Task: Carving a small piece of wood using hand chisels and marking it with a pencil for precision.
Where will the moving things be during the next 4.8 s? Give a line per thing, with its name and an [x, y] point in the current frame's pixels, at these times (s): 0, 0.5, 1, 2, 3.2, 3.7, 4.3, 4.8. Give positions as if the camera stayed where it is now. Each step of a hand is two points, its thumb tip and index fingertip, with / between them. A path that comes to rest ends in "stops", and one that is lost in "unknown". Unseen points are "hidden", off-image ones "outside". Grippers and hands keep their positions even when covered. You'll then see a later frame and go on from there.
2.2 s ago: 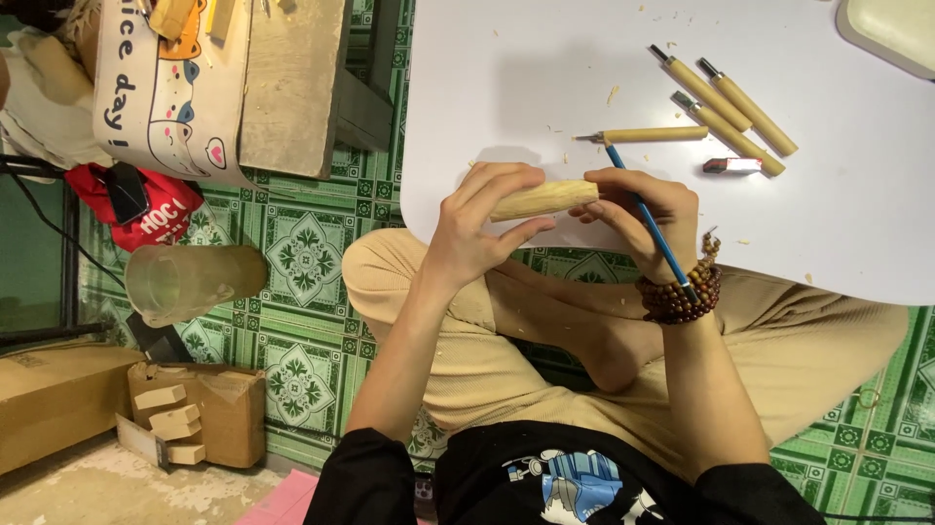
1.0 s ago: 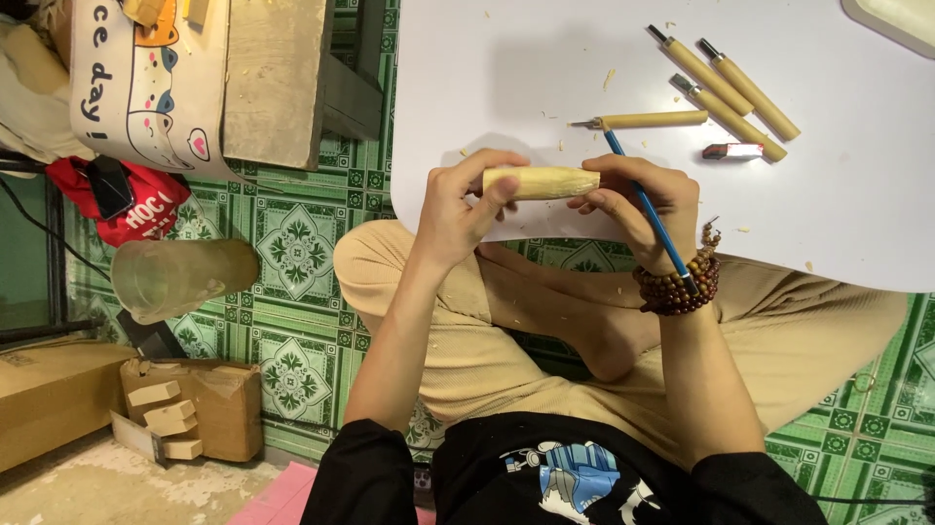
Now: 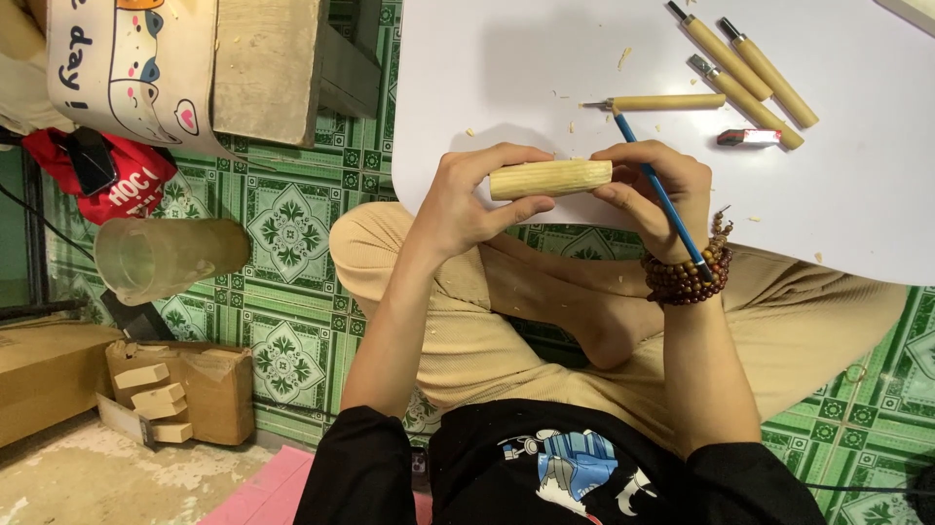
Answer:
pale carved wood piece: [551, 178] [549, 182] [553, 176] [551, 171] [563, 162] [570, 140] [572, 118] [574, 121]
blue pencil: [662, 197] [666, 200] [672, 193] [662, 195] [673, 191] [682, 189] [680, 160] [685, 165]
left hand: [553, 205]/[550, 161] [535, 160]/[519, 206] [547, 177]/[543, 172] [546, 190]/[536, 143] [461, 190]/[457, 161] [621, 327]/[620, 309] [587, 328]/[583, 305] [621, 370]/[619, 348]
right hand: [602, 181]/[602, 153] [625, 162]/[594, 176] [636, 159]/[597, 162] [596, 180]/[596, 149] [616, 167]/[609, 140] [625, 157]/[621, 127] [623, 125]/[623, 91] [623, 133]/[622, 95]

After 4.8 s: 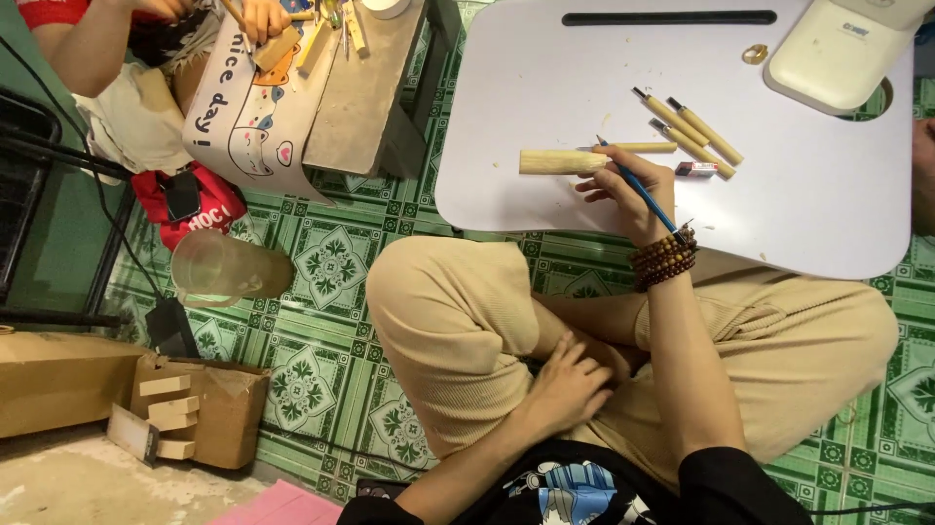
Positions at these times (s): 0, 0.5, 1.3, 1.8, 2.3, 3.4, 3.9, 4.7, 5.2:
pale carved wood piece: [564, 162] [560, 170] [570, 172] [564, 179] [580, 198] [606, 190] [628, 197] [601, 197] [571, 181]
blue pencil: [643, 194] [640, 197] [650, 204] [648, 199] [656, 206] [670, 201] [698, 200] [641, 213] [665, 218]
left hand: [609, 393]/[607, 373] [616, 378]/[628, 355] [561, 185]/[566, 157] [556, 189]/[555, 159] [586, 218]/[577, 171] [580, 204]/[570, 152] [582, 224]/[588, 187] [613, 210]/[607, 172] [575, 196]/[574, 160]
right hand: [597, 170]/[596, 146] [596, 177]/[594, 150] [606, 172]/[602, 156] [604, 173]/[600, 156] [615, 179]/[611, 171] [606, 200]/[601, 170] [630, 220]/[631, 178] [588, 215]/[593, 176] [615, 198]/[615, 174]

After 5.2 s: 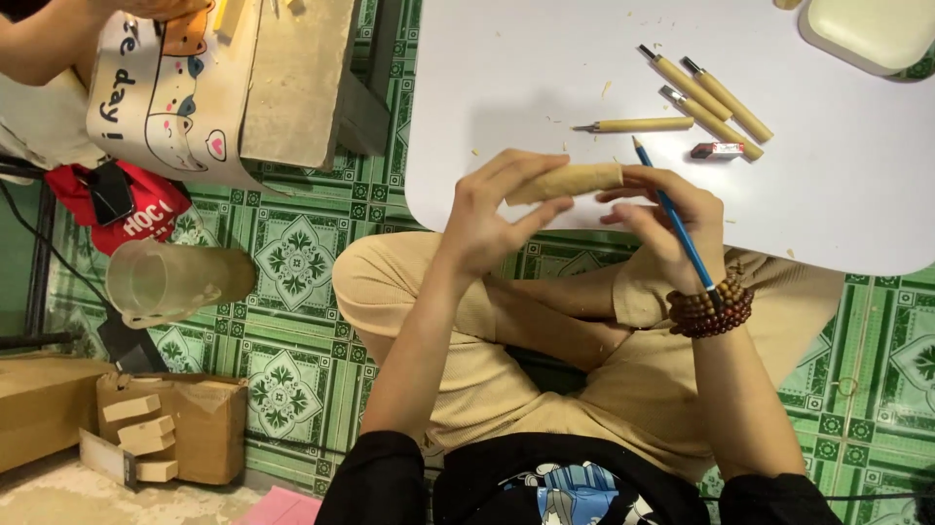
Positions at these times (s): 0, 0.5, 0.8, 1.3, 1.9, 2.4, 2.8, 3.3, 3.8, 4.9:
pale carved wood piece: [564, 182] [539, 168] [538, 170] [538, 170] [538, 173] [538, 174] [533, 178] stops
blue pencil: [678, 223] [693, 210] [695, 219] [687, 222] [711, 220] [671, 158] stops
left hand: [571, 204]/[569, 160] [542, 180]/[540, 151] [540, 184]/[538, 150] [542, 186]/[533, 145] [543, 183]/[540, 155] [544, 187]/[543, 158] [543, 189]/[543, 159] stops
right hand: [617, 200]/[617, 168] [659, 172]/[630, 156] [651, 184]/[642, 167] [643, 194]/[639, 171] [648, 190]/[640, 180] [583, 155]/[599, 169] [580, 151]/[588, 171] [580, 151]/[588, 173] [582, 150]/[591, 172] [577, 153]/[584, 175]

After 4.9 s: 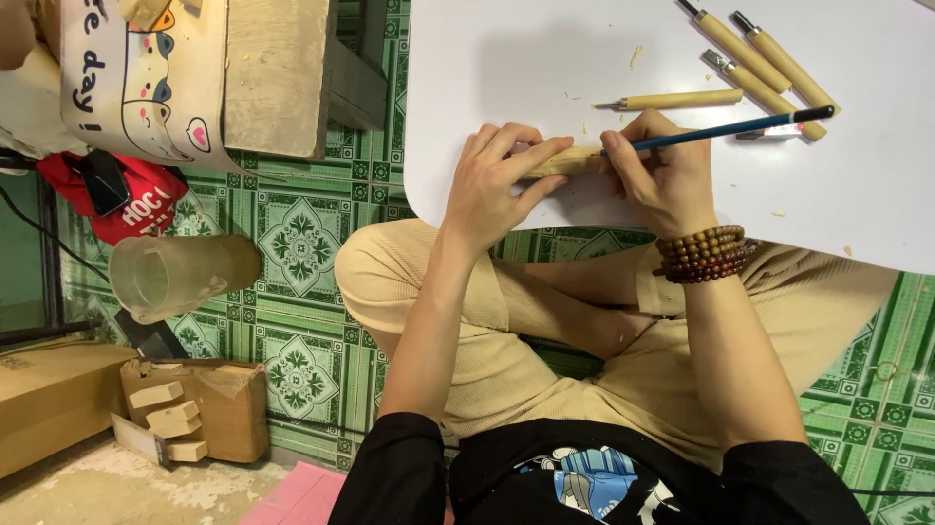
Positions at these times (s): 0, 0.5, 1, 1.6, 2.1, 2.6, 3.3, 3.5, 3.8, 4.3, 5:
blue pencil: [714, 133] [714, 130] [711, 135] [789, 112] [752, 203] [646, 220] [632, 209] [679, 181] [692, 188] [683, 226] [684, 219]
small eraser in red and white sleeve: [768, 131] [768, 131] [768, 131] [768, 131] [694, 145] [617, 159] [595, 152] [647, 120] [682, 138] [694, 145] [694, 145]
right hand: [608, 129]/[614, 154] [611, 127]/[618, 155] [609, 126]/[616, 156] [678, 92]/[684, 117] [744, 133]/[745, 109] [612, 162]/[602, 148] [596, 155]/[587, 134] [640, 129]/[631, 114] [670, 144]/[675, 117] [627, 175]/[628, 170] [635, 168]/[631, 161]

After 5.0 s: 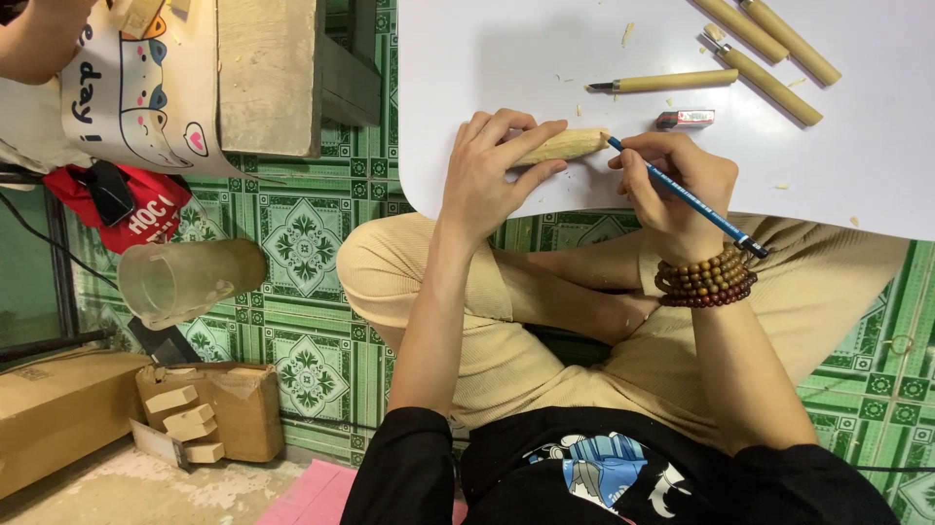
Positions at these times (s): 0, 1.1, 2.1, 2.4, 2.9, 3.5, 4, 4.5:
pale carved wood piece: [558, 146] [560, 146] [573, 160] [573, 159] [574, 158] [579, 171] [594, 173] [592, 172]
blue pencil: [684, 197] [694, 196] [689, 185] [692, 188] [692, 186] [637, 207] [779, 189] [766, 191]
left hand: [563, 161]/[565, 124] [567, 164]/[565, 125] [573, 181]/[557, 148] [573, 180]/[555, 149] [574, 180]/[556, 150] [565, 191]/[550, 137] [567, 200]/[558, 159] [588, 194]/[583, 154]
right hand: [631, 147]/[627, 140] [642, 144]/[637, 142] [637, 132]/[636, 133] [640, 132]/[639, 133] [644, 132]/[640, 132] [601, 189]/[589, 148] [680, 162]/[672, 150] [676, 161]/[674, 159]

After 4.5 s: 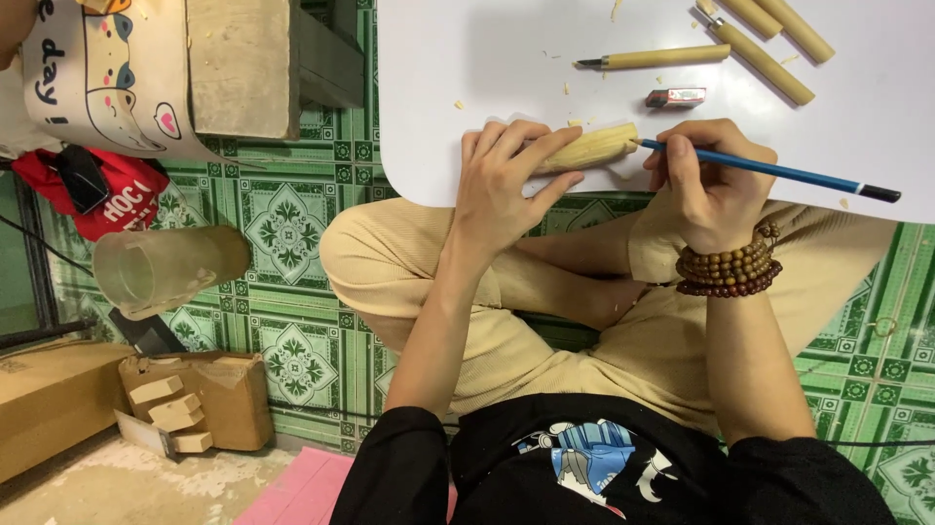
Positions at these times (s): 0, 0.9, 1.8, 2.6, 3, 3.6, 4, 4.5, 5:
pale carved wood piece: [586, 150] [586, 153] [586, 153] [587, 155] [588, 155] [589, 154] [587, 154] [584, 153] [561, 137]
blue pencil: [765, 169] [763, 174] [766, 168] [767, 168] [784, 172] [781, 173] [773, 176] [759, 180] [658, 231]
left hand: [581, 174]/[577, 131] [575, 176]/[572, 138] [574, 177]/[571, 140] [575, 178]/[574, 140] [576, 177]/[574, 141] [576, 178]/[573, 141] [576, 178]/[573, 140] [576, 179]/[567, 133] [590, 159]/[562, 110]
right hand: [673, 137]/[671, 136] [670, 143]/[667, 140] [672, 134]/[671, 135] [675, 132]/[674, 135] [693, 132]/[688, 140] [690, 135]/[684, 143] [685, 139]/[680, 138] [678, 142]/[674, 128] [619, 173]/[599, 149]

